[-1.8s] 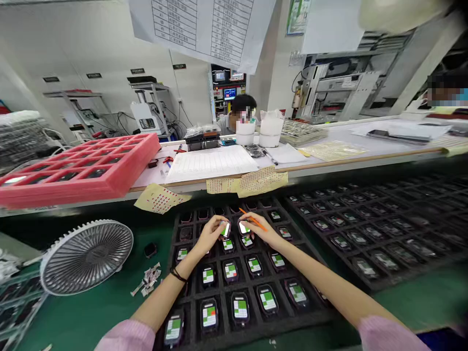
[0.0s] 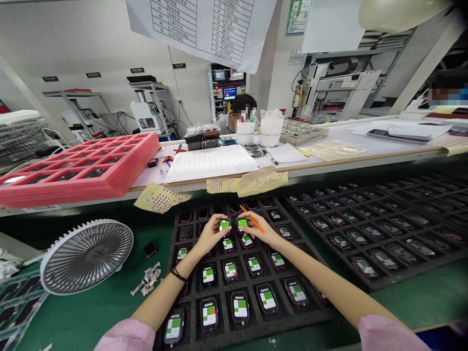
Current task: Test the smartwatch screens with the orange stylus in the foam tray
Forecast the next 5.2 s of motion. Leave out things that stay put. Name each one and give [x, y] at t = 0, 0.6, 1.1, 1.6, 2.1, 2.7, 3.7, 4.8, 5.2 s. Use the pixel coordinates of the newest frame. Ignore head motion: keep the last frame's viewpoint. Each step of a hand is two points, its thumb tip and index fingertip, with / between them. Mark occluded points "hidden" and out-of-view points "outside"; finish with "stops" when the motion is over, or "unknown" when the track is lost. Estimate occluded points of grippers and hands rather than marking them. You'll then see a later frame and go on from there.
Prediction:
purple smartwatch body: [224, 225] [226, 223] [226, 223] [225, 225] [226, 221] [226, 226] [232, 229] [235, 234] [235, 234]
left hand: [232, 228]/[227, 220] [226, 221]/[227, 216] [231, 227]/[226, 216] [228, 222]/[227, 218] [231, 229]/[227, 215] [225, 219]/[228, 219] [237, 237]/[235, 222] [240, 242]/[241, 224] [239, 242]/[242, 225]
right hand: [239, 228]/[240, 219] [241, 225]/[238, 217] [240, 228]/[240, 217] [240, 226]/[240, 218] [240, 227]/[239, 217] [239, 229]/[241, 218] [240, 223]/[236, 218] [241, 236]/[233, 227] [241, 238]/[232, 227]

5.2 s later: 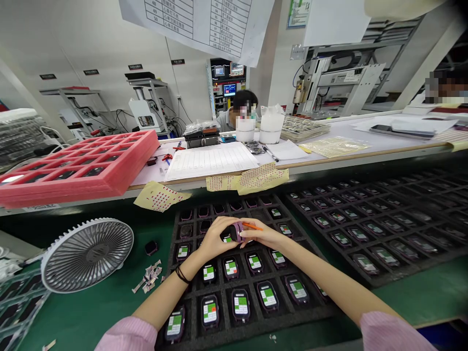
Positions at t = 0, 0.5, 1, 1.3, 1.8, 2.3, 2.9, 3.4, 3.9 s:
orange stylus: [252, 226] [252, 225] [251, 224] [251, 224] [257, 211] [262, 219] stops
purple smartwatch body: [235, 232] [237, 233] [237, 233] [235, 231] [229, 225] stops
left hand: [239, 240]/[242, 223] [242, 242]/[243, 224] [242, 242]/[243, 224] [240, 239]/[240, 221] [235, 232]/[234, 217] stops
right hand: [241, 236]/[232, 225] [240, 238]/[234, 227] [240, 237]/[235, 228] [238, 227]/[231, 224] [258, 206]/[248, 211] [258, 207]/[253, 225] stops

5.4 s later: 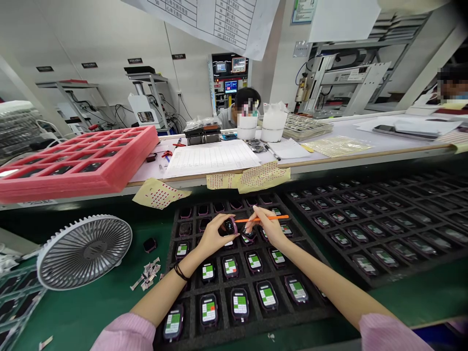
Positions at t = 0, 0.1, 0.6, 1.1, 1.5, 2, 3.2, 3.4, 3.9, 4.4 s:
orange stylus: [261, 218] [261, 218] [261, 219] [268, 214] [272, 210] [269, 215] [265, 218] [265, 218] [266, 218] [262, 216]
purple smartwatch body: [247, 234] [247, 234] [247, 234] [247, 234] [256, 231] [241, 229] [241, 231] [240, 231] [242, 232] [239, 229]
left hand: [238, 234]/[236, 218] [238, 234]/[236, 217] [238, 235]/[236, 218] [242, 231]/[240, 217] [256, 237]/[255, 227] [240, 238]/[235, 219] [241, 240]/[236, 224] [241, 239]/[235, 224] [242, 240]/[237, 226] [241, 237]/[234, 220]
right hand: [255, 208]/[249, 222] [254, 208]/[249, 222] [255, 207]/[250, 222] [265, 201]/[256, 213] [270, 198]/[260, 209] [263, 202]/[258, 217] [258, 205]/[256, 221] [258, 205]/[255, 221] [258, 205]/[256, 222] [251, 207]/[250, 220]

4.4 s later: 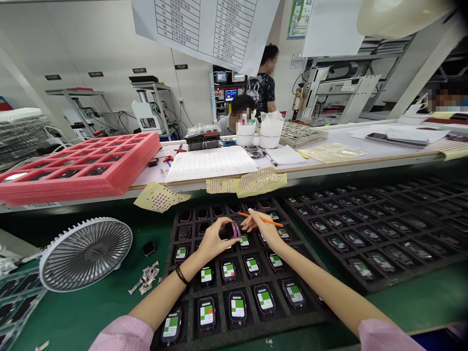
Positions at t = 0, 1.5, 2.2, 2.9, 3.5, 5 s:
orange stylus: [260, 219] [252, 219] [253, 220] [252, 220] [252, 219] [250, 214]
purple smartwatch body: [237, 230] [241, 221] stops
right hand: [250, 211]/[248, 223] [243, 221]/[251, 223] stops

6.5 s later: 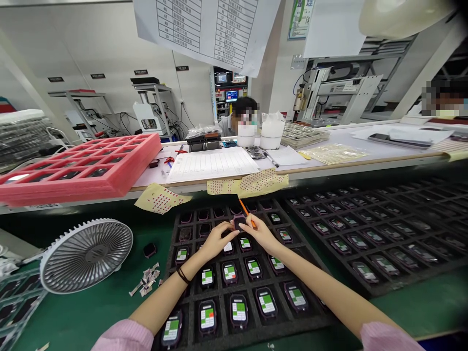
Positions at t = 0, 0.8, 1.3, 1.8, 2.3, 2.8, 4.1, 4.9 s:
orange stylus: [247, 214] [250, 215] [244, 216] [245, 216] [247, 217] [246, 217] [250, 218] [258, 211]
left hand: [238, 232]/[239, 233] [236, 232]/[238, 228] [232, 227]/[233, 225] [236, 232]/[241, 227] [237, 235]/[245, 226] [237, 233]/[242, 228] [234, 228]/[231, 229] [230, 225]/[233, 228]
right hand: [241, 224]/[253, 228] [242, 226]/[254, 225] [236, 236]/[248, 230] [237, 234]/[248, 230] [238, 230]/[250, 227] [239, 230]/[250, 228] [238, 232]/[250, 228] [245, 218]/[258, 220]

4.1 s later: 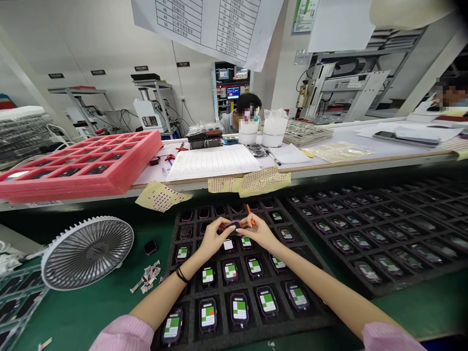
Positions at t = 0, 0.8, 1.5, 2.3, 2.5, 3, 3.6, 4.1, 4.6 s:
orange stylus: [252, 216] [259, 210] [252, 212] [290, 202] [286, 199] [279, 201] [248, 206] stops
purple smartwatch body: [241, 225] [248, 219] [242, 218] [242, 220] [242, 220] [242, 220] hidden hidden hidden
purple smartwatch body: [182, 253] [182, 253] [182, 253] [182, 255] [182, 255] [179, 258] [225, 224] [226, 227] [227, 228]
purple smartwatch body: [277, 216] [277, 216] [277, 216] [277, 217] [275, 215] [274, 212] [239, 219] stops
left hand: [234, 227]/[232, 228] [231, 223]/[234, 226] [233, 228]/[233, 220] [184, 251]/[186, 249] [185, 244]/[185, 249] [178, 250]/[183, 251] [225, 213]/[230, 217] [229, 225]/[232, 217] [230, 225]/[234, 218]
right hand: [239, 230]/[251, 227] [246, 216]/[259, 219] [244, 220]/[249, 221] [277, 216]/[277, 213] [275, 211]/[274, 210] [273, 204]/[268, 206] [239, 219]/[237, 210] stops

